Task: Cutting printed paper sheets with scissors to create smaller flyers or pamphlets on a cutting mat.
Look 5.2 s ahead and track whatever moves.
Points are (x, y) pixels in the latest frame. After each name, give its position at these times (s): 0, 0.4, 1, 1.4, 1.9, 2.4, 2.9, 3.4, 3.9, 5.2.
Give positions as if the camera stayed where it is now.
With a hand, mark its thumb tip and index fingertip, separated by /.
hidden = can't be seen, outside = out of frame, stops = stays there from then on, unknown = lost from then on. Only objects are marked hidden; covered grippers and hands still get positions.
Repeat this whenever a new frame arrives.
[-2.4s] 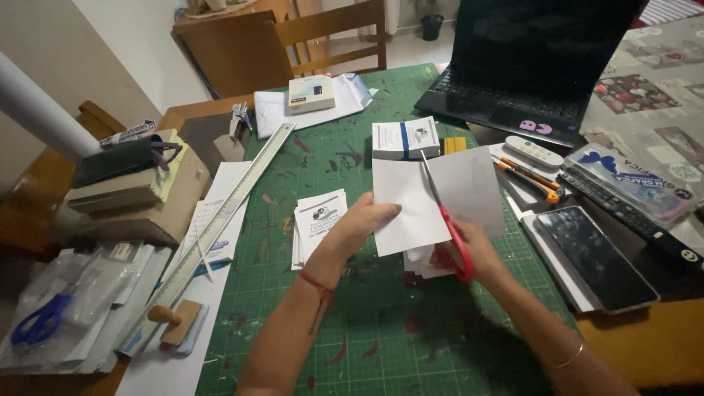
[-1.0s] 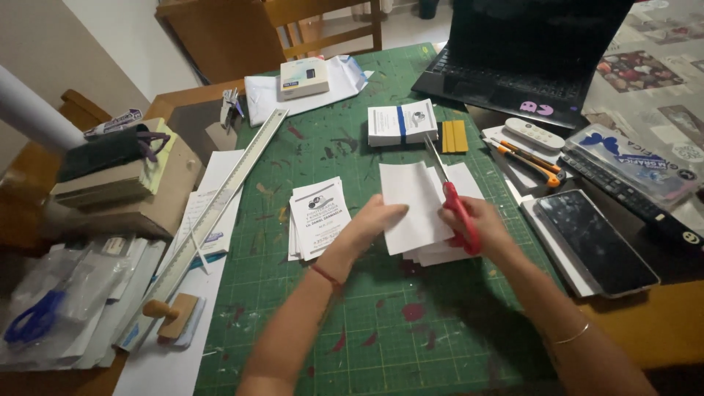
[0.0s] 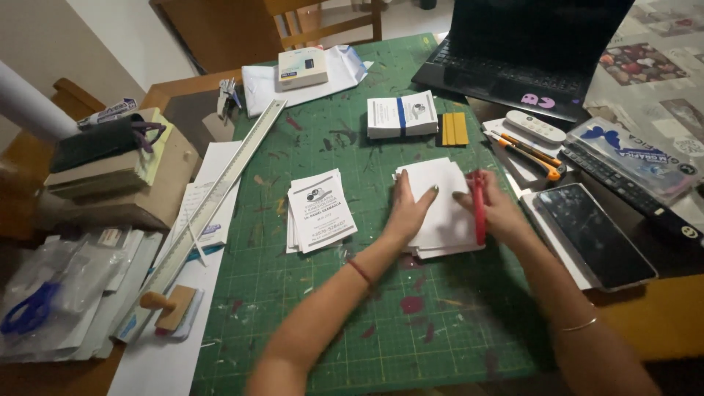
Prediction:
red-handled scissors: (479, 192) (482, 188) (462, 196) (458, 195) (456, 196) (456, 195) (462, 200) (507, 176) (514, 178) (530, 164)
creased printed flyer sheet: (323, 212) (323, 212) (323, 212) (323, 212) (323, 212) (318, 212) (364, 190) (430, 177) (446, 202) (427, 167)
left hand: (441, 191)/(403, 173) (440, 204)/(413, 169) (344, 247)/(329, 201) (335, 242)/(325, 202) (328, 234)/(330, 206) (330, 226)/(346, 214) (331, 161)/(326, 158) (392, 169)/(383, 161) (410, 204)/(412, 183) (371, 189)/(386, 165)
right hand: (448, 198)/(465, 180) (457, 192)/(479, 170) (437, 209)/(455, 182) (441, 215)/(456, 184) (440, 215)/(453, 186) (441, 214)/(452, 185) (438, 212)/(449, 180) (480, 183)/(474, 169) (475, 182)/(471, 161) (502, 183)/(504, 170)

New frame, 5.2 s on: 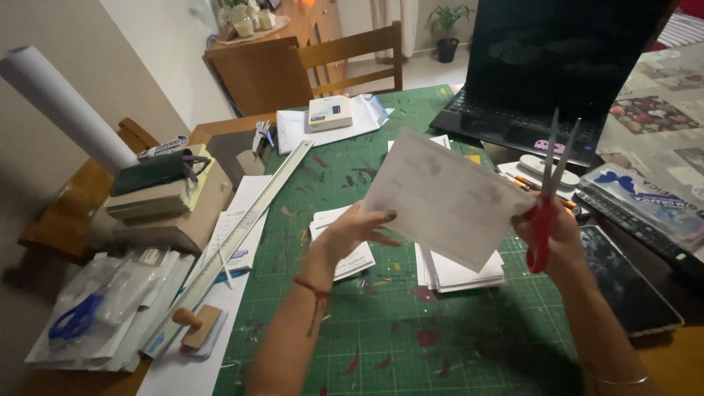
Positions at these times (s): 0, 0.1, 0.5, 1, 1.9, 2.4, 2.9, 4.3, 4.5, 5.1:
red-handled scissors: (544, 204) (541, 205) (544, 206) (555, 205) (460, 254) (457, 242) (457, 241) (456, 238) (457, 237) (464, 235)
creased printed flyer sheet: (445, 201) (441, 203) (447, 224) (459, 232) (388, 161) (427, 174) (432, 172) (425, 176) (417, 181) (428, 196)
left hand: (394, 219)/(407, 199) (385, 231)/(405, 209) (398, 246)/(423, 231) (424, 241)/(438, 218) (369, 193)/(361, 179) (398, 203)/(396, 187) (400, 207)/(396, 187) (399, 208)/(391, 183) (399, 207)/(391, 183) (411, 224)/(411, 211)
right hand: (518, 221)/(520, 209) (514, 224)/(514, 207) (520, 224)/(516, 213) (518, 226)/(514, 209) (455, 271)/(449, 278) (442, 258)/(439, 252) (446, 257)/(440, 252) (450, 255)/(448, 263) (451, 255)/(448, 262) (454, 251)/(450, 255)

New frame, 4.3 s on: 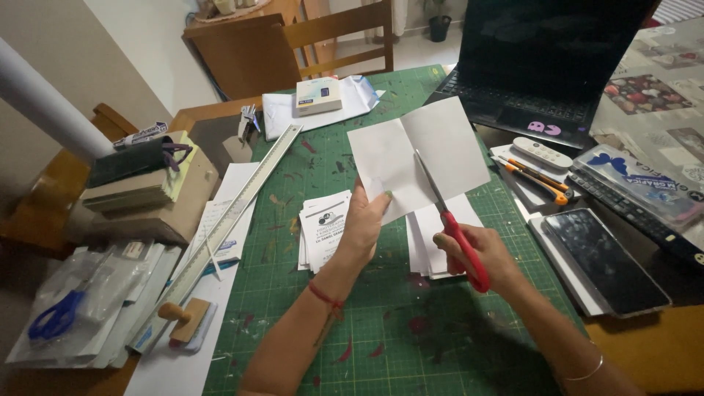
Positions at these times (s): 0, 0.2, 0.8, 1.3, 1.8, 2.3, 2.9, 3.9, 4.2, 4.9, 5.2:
red-handled scissors: (450, 223) (450, 222) (458, 220) (467, 221) (466, 220) (465, 219) (459, 221) (483, 213) (496, 208) (505, 203) (469, 217)
creased printed flyer sheet: (418, 160) (409, 165) (421, 181) (448, 186) (450, 187) (439, 193) (418, 205) (473, 257) (424, 213) (424, 213) hidden
white flyer half: hidden hidden hidden hidden hidden hidden (482, 203) (440, 208) (457, 210) (442, 221) (442, 225)
left hand: (391, 193)/(383, 167) (391, 192)/(383, 168) (404, 210)/(404, 197) (412, 221)/(412, 207) (414, 220)/(412, 204) (418, 219)/(413, 202) (415, 225)/(409, 209) (452, 258)/(446, 245) (457, 269)/(445, 244) (445, 240)/(418, 208) (454, 256)/(430, 212)
right hand: (444, 240)/(441, 248) (444, 240)/(441, 248) (447, 237)/(444, 240) (445, 233)/(448, 240) (449, 231)/(447, 241) (452, 232)/(448, 240) (448, 230)/(448, 241) (462, 215)/(466, 225) (481, 221)/(488, 217) (494, 223)/(509, 195) (469, 236)/(475, 209)

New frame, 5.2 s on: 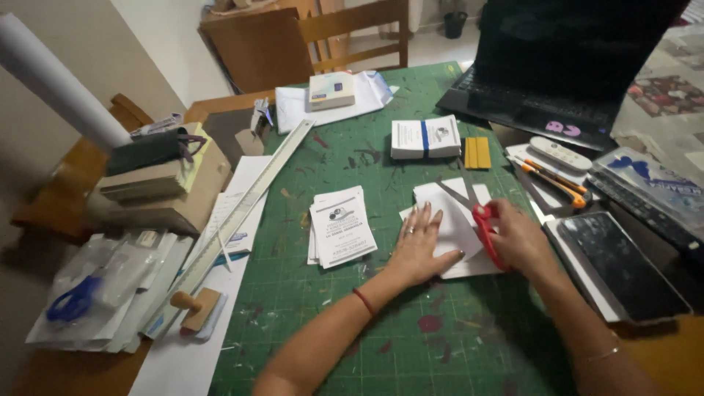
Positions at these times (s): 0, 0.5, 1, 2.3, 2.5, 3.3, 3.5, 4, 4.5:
red-handled scissors: (481, 218) (501, 214) (494, 212) (486, 217) stops
left hand: (465, 257)/(441, 211) (464, 251)/(448, 203) (475, 239)/(447, 206) (363, 259)/(362, 220) (363, 258)/(362, 221) (362, 248)/(367, 225) (369, 251)/(374, 225) (366, 246)/(376, 225) (368, 250)/(370, 241)
right hand: (480, 237)/(488, 210) (478, 221)/(496, 198) (466, 217)/(492, 196) (464, 229)/(483, 203) (464, 228)/(483, 202) (461, 229)/(480, 204) stops

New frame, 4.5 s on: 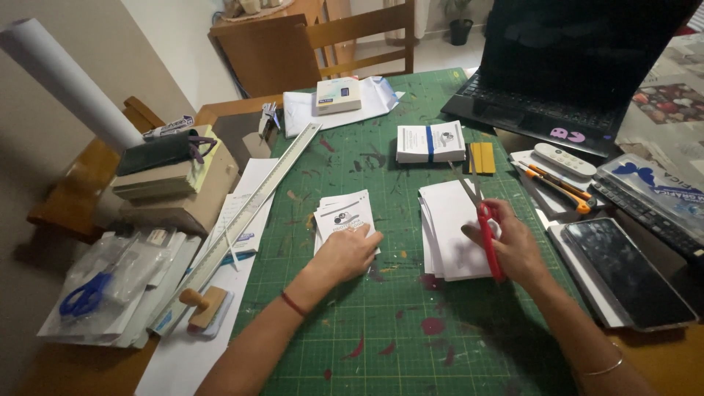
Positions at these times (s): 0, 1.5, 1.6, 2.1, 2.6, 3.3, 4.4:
red-handled scissors: (485, 220) (528, 208) (524, 210) (553, 200) (557, 197) (522, 218) (466, 234)
creased printed flyer sheet: (347, 227) (482, 215) (472, 212) (469, 198) (472, 207) (408, 148) (436, 167)
left hand: (373, 252)/(374, 243) (451, 233)/(451, 211) (454, 232)/(451, 221) (417, 231)/(438, 212) (425, 215)/(440, 208) (381, 183)/(375, 178) (409, 200)/(401, 172)
right hand: (464, 235)/(480, 210) (492, 218)/(496, 210) (499, 223)/(499, 211) (516, 213)/(525, 193) (521, 212)/(523, 204) (497, 220)/(496, 212) (454, 248)/(451, 248)

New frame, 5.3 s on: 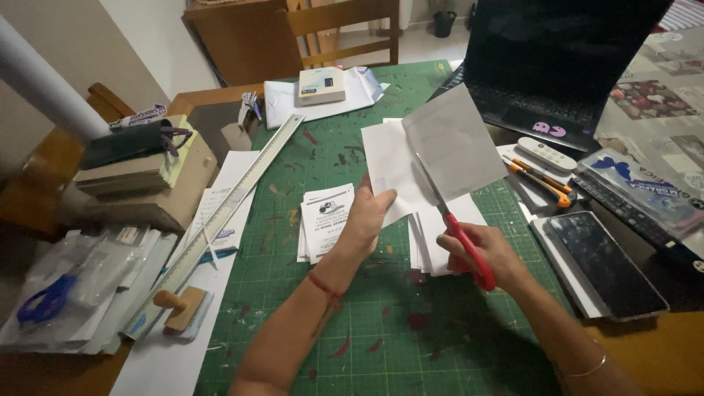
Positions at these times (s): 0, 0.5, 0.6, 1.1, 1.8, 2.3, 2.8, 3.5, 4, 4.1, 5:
red-handled scissors: (452, 223) (450, 220) (452, 221) (464, 222) (462, 219) (468, 216) (472, 215) (461, 213) (465, 215) (467, 216) (462, 241)
creased printed flyer sheet: (429, 156) (408, 167) (400, 172) (439, 177) (425, 182) (442, 190) (447, 194) (425, 201) (403, 193) (403, 194) (442, 190)
white flyer half: hidden hidden hidden hidden hidden hidden hidden (483, 183) (499, 206) (500, 209) (496, 232)
left hand: (396, 192)/(389, 166) (397, 191)/(390, 169) (398, 192)/(390, 170) (417, 211)/(415, 190) (415, 211)/(413, 189) (421, 218)/(421, 199) (426, 224)/(426, 207) (416, 222)/(413, 208) (400, 209)/(392, 205) (402, 210)/(394, 206) (457, 242)/(460, 182)
right hand: (443, 241)/(443, 249) (446, 239)/(444, 246) (447, 239)/(444, 245) (448, 233)/(445, 242) (452, 234)/(448, 241) (455, 230)/(453, 236) (459, 229)/(453, 235) (452, 227)/(452, 237) (455, 223)/(458, 242) (458, 225)/(460, 244) (459, 261)/(460, 268)

